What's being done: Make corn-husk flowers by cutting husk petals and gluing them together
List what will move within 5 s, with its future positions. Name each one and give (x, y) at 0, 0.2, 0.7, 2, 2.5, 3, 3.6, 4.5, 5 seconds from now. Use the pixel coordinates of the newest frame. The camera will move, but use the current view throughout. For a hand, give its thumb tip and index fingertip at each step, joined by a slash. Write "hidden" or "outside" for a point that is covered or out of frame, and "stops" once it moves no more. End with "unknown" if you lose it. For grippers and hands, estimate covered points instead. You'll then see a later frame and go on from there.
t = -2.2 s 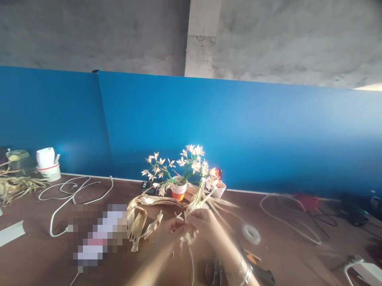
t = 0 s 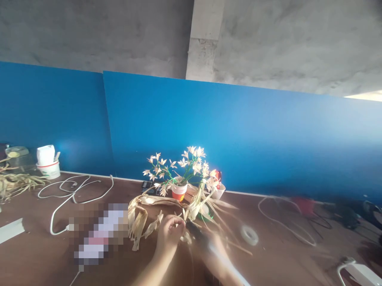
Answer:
small corn-husk flower: (184, 217) (184, 217) (184, 217) (184, 219) (181, 218) (175, 212) (177, 213) (179, 214) (180, 215)
black hot glue gun: (200, 235) (200, 235) (200, 236) (206, 236) (225, 240) (228, 258) (242, 255) stops
left hand: (183, 222)/(184, 228) (184, 222)/(184, 227) (183, 221)/(184, 226) (184, 230)/(187, 235) (181, 223)/(182, 228) (174, 215)/(175, 218) (176, 216)/(176, 219) (180, 217)/(179, 223) (182, 219)/(181, 224)
right hand: (192, 242)/(193, 247) (191, 241)/(194, 247) (193, 243)/(196, 250) (205, 243)/(204, 240) (224, 245)/(218, 240) (227, 249)/(217, 247) (187, 240)/(181, 239) (189, 218)/(190, 223) (184, 220)/(184, 218)

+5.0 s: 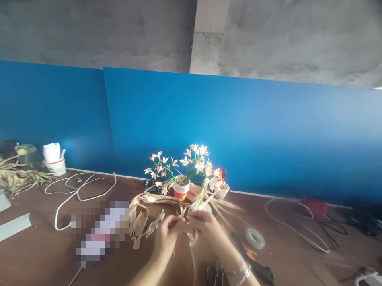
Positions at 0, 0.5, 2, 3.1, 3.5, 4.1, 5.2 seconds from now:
right hand: (186, 221)/(186, 218) (186, 223)/(183, 217) (190, 218)/(187, 222) (190, 218)/(188, 222) (189, 220)/(186, 210) (184, 219)/(183, 220) (190, 219)/(188, 215)

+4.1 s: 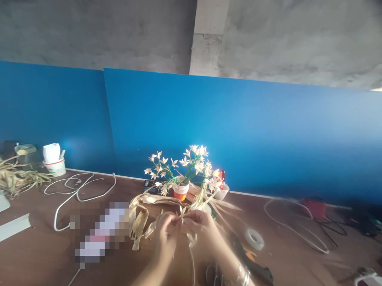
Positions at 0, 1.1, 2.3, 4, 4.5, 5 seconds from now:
black hot glue gun: (247, 260) (247, 260) (247, 260) (237, 254) (233, 234) (216, 236)
left hand: (179, 220)/(181, 222) (184, 224)/(186, 222) (189, 223)/(191, 230) (184, 221)/(184, 227) (183, 219)/(184, 225) (180, 219)/(182, 224)
right hand: (183, 220)/(183, 220) (190, 220)/(187, 215) (189, 219)/(186, 213) (245, 253)/(235, 238) (231, 239)/(227, 224) unknown

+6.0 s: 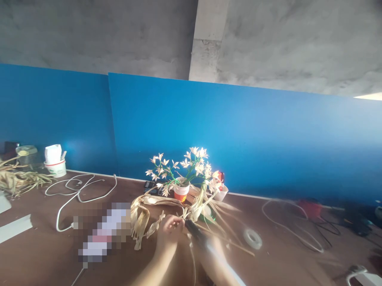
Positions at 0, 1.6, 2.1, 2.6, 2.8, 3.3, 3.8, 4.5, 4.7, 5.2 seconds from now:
black hot glue gun: (199, 236) (231, 244) (241, 255) stops
left hand: (182, 220)/(183, 225) (180, 217)/(180, 223) (177, 216)/(178, 220) (179, 217)/(179, 221) (180, 218)/(181, 223) (182, 221)/(183, 227) stops
right hand: (191, 236)/(191, 244) (234, 251)/(225, 243) (218, 243)/(212, 245) (189, 223)/(191, 226) (190, 221)/(190, 218) (186, 217)/(190, 221) (187, 219)/(188, 223) stops

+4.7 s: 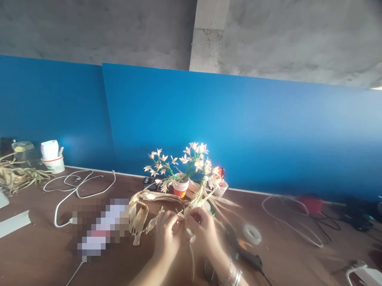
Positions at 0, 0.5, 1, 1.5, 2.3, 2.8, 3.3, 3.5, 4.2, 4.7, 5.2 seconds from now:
left hand: (181, 220)/(183, 224) (181, 221)/(184, 224) (181, 221)/(184, 225) (181, 213)/(181, 215) (186, 218)/(184, 214) (185, 220)/(184, 224) (186, 219)/(187, 215) (186, 219)/(185, 212) (180, 219)/(184, 214) (181, 218)/(183, 219) (178, 217)/(180, 218)
right hand: (188, 217)/(188, 220) (188, 217)/(187, 220) (187, 215)/(187, 219) (193, 207)/(192, 210) (187, 219)/(187, 221) (189, 223)/(185, 225) (186, 218)/(186, 219) (188, 213)/(189, 216) (187, 212)/(188, 215) (185, 217)/(185, 218) (183, 221)/(179, 224)

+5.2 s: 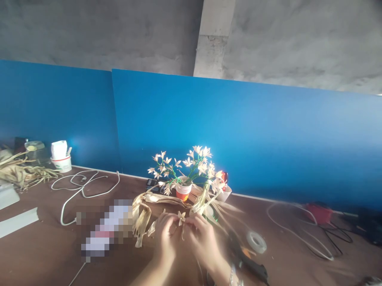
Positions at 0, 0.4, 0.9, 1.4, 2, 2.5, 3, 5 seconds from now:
left hand: (181, 220)/(183, 222) (181, 221)/(184, 224) (182, 221)/(185, 228) (180, 221)/(183, 227) (183, 225)/(187, 226) (179, 218)/(181, 225) (183, 220)/(182, 229) (191, 226)/(193, 228)
right hand: (186, 225)/(181, 228) (184, 220)/(187, 233) (190, 225)/(192, 229) (190, 223)/(190, 222) (191, 226)/(186, 231) (194, 213)/(191, 221) (189, 222)/(188, 228) (190, 220)/(190, 226)

